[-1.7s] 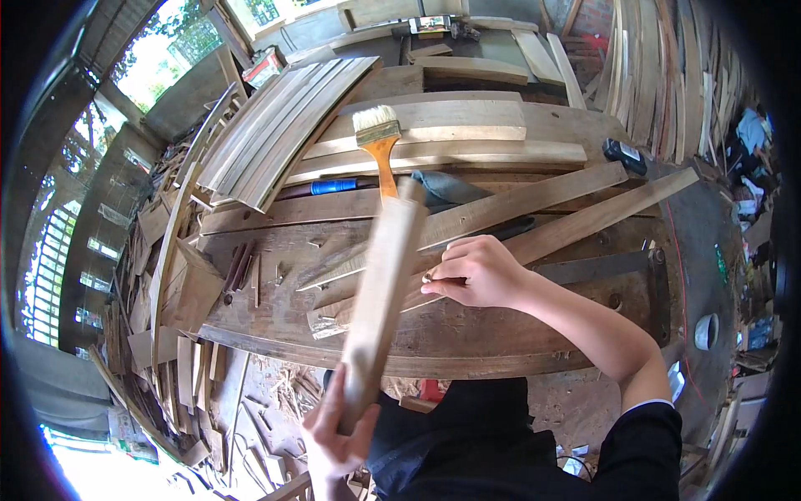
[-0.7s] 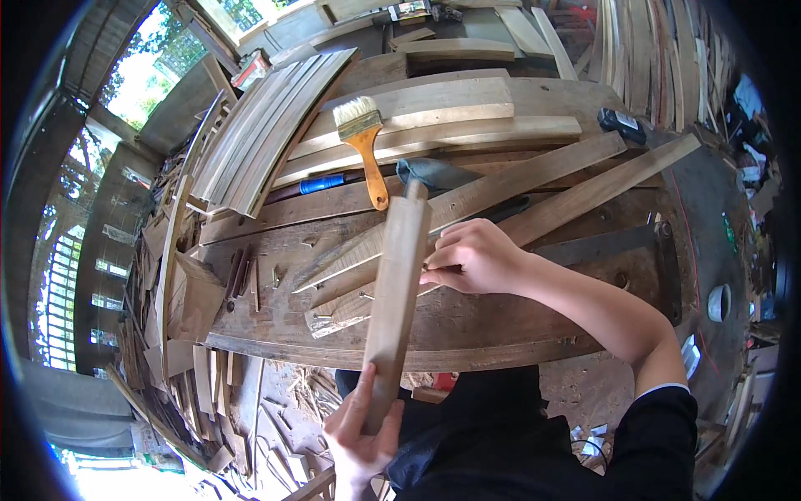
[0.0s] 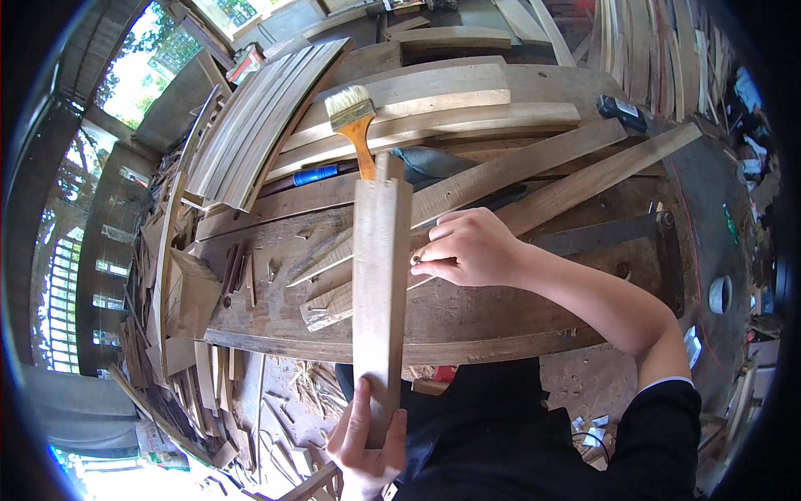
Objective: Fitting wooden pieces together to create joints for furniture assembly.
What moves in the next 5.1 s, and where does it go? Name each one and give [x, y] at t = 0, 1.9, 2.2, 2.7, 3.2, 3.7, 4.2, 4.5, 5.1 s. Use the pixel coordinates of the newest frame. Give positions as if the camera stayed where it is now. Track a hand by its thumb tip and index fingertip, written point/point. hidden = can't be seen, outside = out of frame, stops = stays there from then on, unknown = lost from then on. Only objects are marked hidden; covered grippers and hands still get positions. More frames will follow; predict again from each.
wooden block with tenon end: [380, 301] [395, 293] [389, 291] [378, 285] [388, 287] [269, 261] [286, 259] stops
left hand: [397, 414]/[357, 375] [399, 402]/[368, 359] [397, 402]/[366, 357] [396, 410]/[363, 362] [389, 400]/[361, 360] [296, 338]/[257, 308] [304, 335]/[271, 300] stops

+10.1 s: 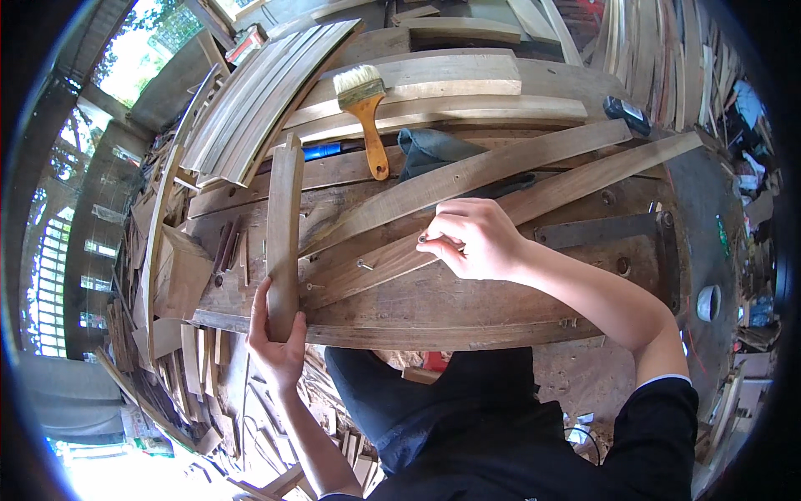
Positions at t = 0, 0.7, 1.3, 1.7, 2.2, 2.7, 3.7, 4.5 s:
wooden block with tenon end: [283, 237] [284, 236] [283, 237] [283, 238] [391, 265] [407, 268] [408, 279] [405, 268]
left hand: [297, 317]/[267, 278] [297, 318]/[266, 279] [297, 318]/[266, 279] [295, 318]/[264, 279] [383, 387]/[348, 335] [403, 376]/[373, 326] [397, 385]/[374, 338] [403, 370]/[392, 318]
right hand: [424, 247]/[439, 245] [429, 249]/[429, 245] [429, 246]/[428, 246] [423, 251]/[429, 246] [494, 149]/[485, 135] [484, 153]/[482, 150] [483, 154]/[483, 152] [488, 147]/[482, 133]

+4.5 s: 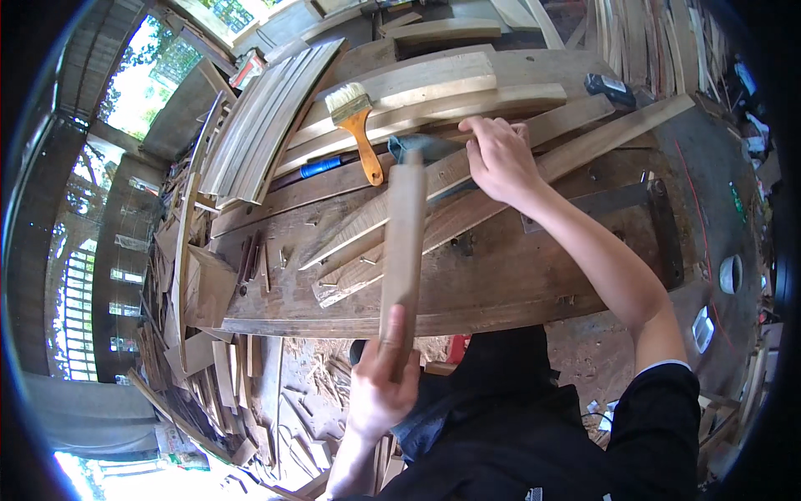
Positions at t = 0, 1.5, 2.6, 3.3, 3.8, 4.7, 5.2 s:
wooden block with tenon end: [403, 261] [402, 279] [394, 280] [390, 282] [362, 301] [417, 287] [416, 282]
left hand: [409, 356]/[393, 306] [412, 379]/[379, 335] [408, 381]/[371, 336] [406, 379]/[366, 337] [400, 379]/[365, 341] [432, 368]/[395, 330] [441, 352]/[393, 310]
right hand: [472, 142]/[466, 129] [421, 241]/[427, 237] [419, 244]/[420, 238] [417, 241]/[422, 236] [419, 242]/[426, 237] [440, 236]/[428, 221] [458, 200]/[447, 192]

